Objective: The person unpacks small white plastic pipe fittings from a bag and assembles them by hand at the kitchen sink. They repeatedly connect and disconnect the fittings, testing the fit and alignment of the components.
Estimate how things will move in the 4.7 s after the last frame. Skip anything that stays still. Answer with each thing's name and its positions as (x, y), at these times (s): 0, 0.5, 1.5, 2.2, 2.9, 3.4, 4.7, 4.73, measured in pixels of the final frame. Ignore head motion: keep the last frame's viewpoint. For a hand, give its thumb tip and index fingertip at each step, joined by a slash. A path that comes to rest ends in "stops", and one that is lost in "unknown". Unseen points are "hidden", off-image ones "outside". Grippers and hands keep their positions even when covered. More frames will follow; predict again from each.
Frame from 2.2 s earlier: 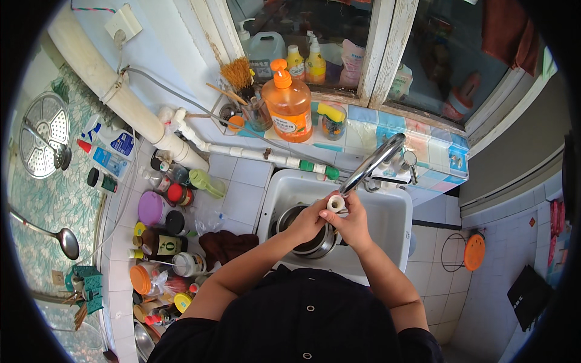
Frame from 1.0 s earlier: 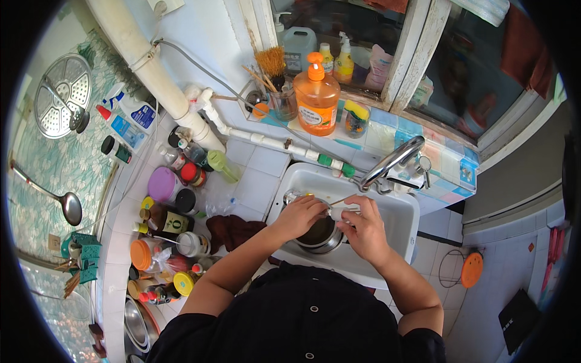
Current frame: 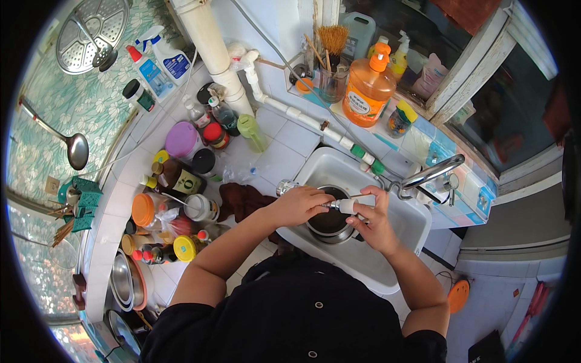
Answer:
chrome faucet sprayer with white connector: (322, 201) (327, 205) (308, 187) (317, 184) (312, 190) (306, 192) (317, 199) (317, 199)
cream ribbed plastic ring fitting: (366, 202) (368, 216) hidden (371, 195) (317, 179) (309, 182) (320, 191) (320, 191)
clear plastic bag: (240, 170) (240, 170) (240, 170) (240, 170) (240, 170) (246, 167) (239, 156) (239, 156)
left hand: (327, 212)/(331, 201) (330, 219)/(331, 207) (320, 201)/(326, 188) (323, 194)/(322, 182) (239, 172)/(232, 159) (259, 187)/(259, 176) (234, 162)/(233, 162) (235, 162)/(234, 162)
right hand: (349, 218)/(356, 210) (350, 226)/(359, 219) (346, 209)/(345, 210) (358, 199)/(362, 190) (310, 187)/(310, 180) (303, 189)/(303, 183) (313, 197)/(314, 192) (313, 198)/(314, 193)

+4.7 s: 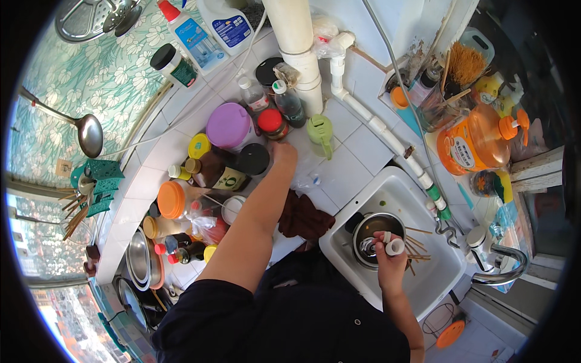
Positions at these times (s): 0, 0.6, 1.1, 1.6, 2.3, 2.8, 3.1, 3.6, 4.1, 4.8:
chrome faucet sprayer with white connector: (381, 245) (340, 195) (336, 192) (337, 186) (348, 200) (362, 217) (404, 268) (439, 322) (449, 334) (444, 335)
cream ribbed plastic ring fitting: (387, 237) hidden hidden hidden hidden (367, 193) (416, 249) (450, 310) (465, 320) (468, 319)
translucent white plastic sleeve fitting: hidden (304, 165) hidden hidden hidden (339, 200) (388, 253) (428, 313) (442, 323) (446, 326)
clear plastic bag: (308, 174) (308, 174) (316, 198) (324, 193) (327, 184) stops
left hand: (288, 155)/(286, 153) (307, 168)/(305, 164) (314, 199)/(315, 197) (320, 198)/(321, 189) (318, 182)/(312, 175) (342, 210)/(339, 193) (384, 261)/(402, 228) (409, 307)/(460, 296) (428, 322)/(474, 311) (436, 333)/(454, 322)
right hand: (378, 243)/(380, 236) (324, 193)/(339, 187) (328, 195)/(340, 182) (331, 191)/(340, 180) (340, 180)/(350, 169) (348, 204)/(361, 196) (392, 257)/(408, 249) (426, 317)/(445, 310) (443, 327)/(456, 321) (447, 325)/(460, 320)

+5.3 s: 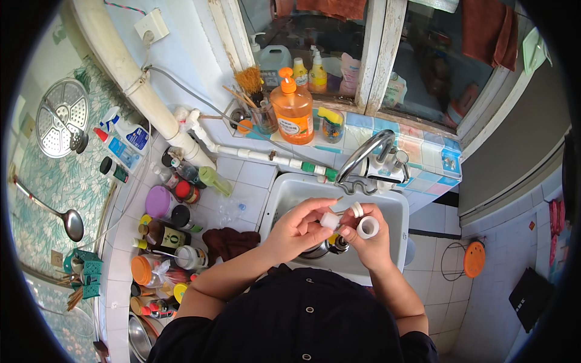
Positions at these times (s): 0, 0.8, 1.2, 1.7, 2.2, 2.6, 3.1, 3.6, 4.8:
chrome faucet sprayer with white connector: (353, 235) (345, 229) (342, 231) (349, 245) (343, 240) (339, 237) (337, 232) (337, 229) (340, 235)
cream ribbed plastic ring fitting: (357, 210) (340, 199) (337, 198) (353, 206) (338, 209) (316, 204) (327, 222) (333, 227) (325, 198)
translucent white plastic sleeve fitting: (330, 221) (330, 222) (340, 227) (349, 241) (345, 238) (344, 235) (339, 229) (338, 228) (342, 217)
left hand: (329, 231)/(335, 215) (326, 231)/(336, 210) (335, 238)/(345, 219) (342, 254)/(354, 234) (329, 226)/(339, 202) (319, 215)/(321, 198) (325, 232)/(336, 213) (327, 234)/(335, 218) (325, 204)/(329, 189)
right hand: (341, 229)/(351, 213) (323, 234)/(334, 197) (323, 235)/(335, 198) (324, 243)/(345, 203) (323, 240)/(332, 206) (325, 239)/(336, 208) (323, 234)/(333, 205) (324, 234)/(332, 204) (326, 225)/(331, 210)

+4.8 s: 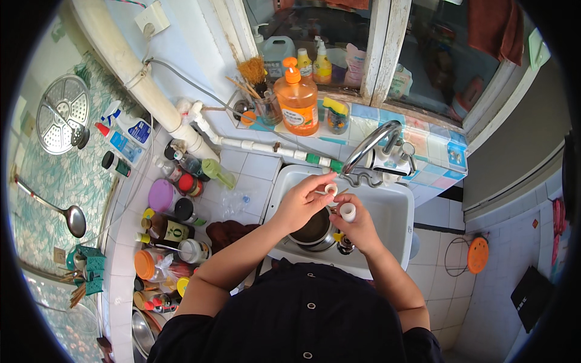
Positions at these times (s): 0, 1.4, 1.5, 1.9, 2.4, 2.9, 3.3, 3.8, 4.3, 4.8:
chrome faucet sprayer with white connector: (346, 228) (340, 209) (340, 208) (340, 205) (335, 194) (331, 179) (292, 166) (250, 198) (265, 197) (287, 187)
cream ribbed plastic ring fitting: (330, 190) (347, 178) (348, 177) (346, 173) (345, 172) (326, 155) hidden hidden hidden hidden
translucent white plastic sleeve fitting: (348, 210) hidden hidden hidden hidden (338, 166) (296, 152) (246, 188) (264, 189) (282, 186)
left hand: (331, 196)/(334, 181) (344, 177)/(349, 166) (344, 176)/(349, 167) (343, 174)/(349, 165) (333, 205)/(333, 176) (329, 187)/(330, 178) (296, 174)/(296, 179) (253, 201)/(255, 190) (266, 202)/(269, 192) (292, 187)/(293, 183)
right hand: (331, 218)/(336, 202) (331, 186)/(332, 176) (331, 185)/(332, 175) (329, 184)/(330, 173) (327, 176)/(333, 177) (330, 175)/(333, 157) (334, 182)/(332, 161) (317, 197)/(317, 196) (322, 210)/(324, 210) (325, 215)/(326, 213)

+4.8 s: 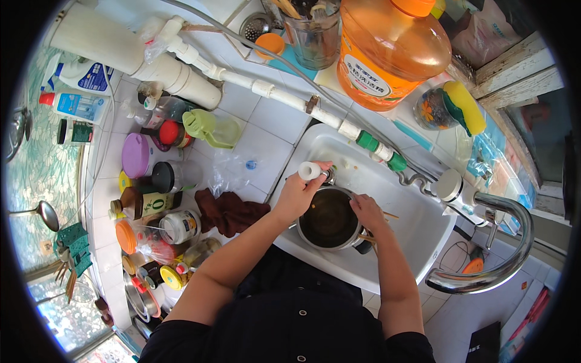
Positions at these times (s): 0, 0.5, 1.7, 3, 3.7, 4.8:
chrome faucet sprayer with white connector: (316, 172) (302, 177) (358, 284) (383, 325) (399, 329) (403, 319)
cream ribbed plastic ring fitting: hidden hidden (422, 282) (429, 348) (442, 353) (457, 340)
translucent white plastic sleeve fitting: (308, 170) (291, 176) (386, 284) hidden hidden (440, 316)
left hand: (323, 176)/(326, 169) (309, 179)/(313, 170) (361, 295)/(374, 274) (394, 328)/(407, 328) (402, 337)/(410, 325) (407, 326)/(416, 316)
right hand: (353, 201)/(354, 195) (354, 176)/(344, 170) (421, 290)/(425, 274) (414, 354)/(435, 346) (431, 358)/(448, 351) (458, 338)/(465, 333)

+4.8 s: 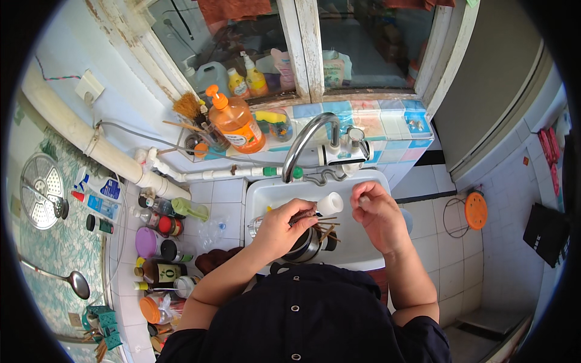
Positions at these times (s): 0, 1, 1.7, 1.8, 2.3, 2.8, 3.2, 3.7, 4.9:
cream ribbed plastic ring fitting: (364, 201) hidden hidden hidden (355, 208) (356, 206) hidden hidden (342, 213)
translucent white plastic sleeve fitting: (335, 201) (341, 210) (356, 202) (358, 198) (350, 192) (348, 196) (341, 202) (331, 209) (331, 216)
right hand: (365, 200)/(357, 190) (341, 220)/(344, 212) (367, 198)/(353, 189) (370, 195)/(353, 187) (363, 193)/(353, 182) (351, 204)/(349, 186) (343, 211)/(346, 193) (338, 219)/(334, 206) (341, 225)/(351, 201)

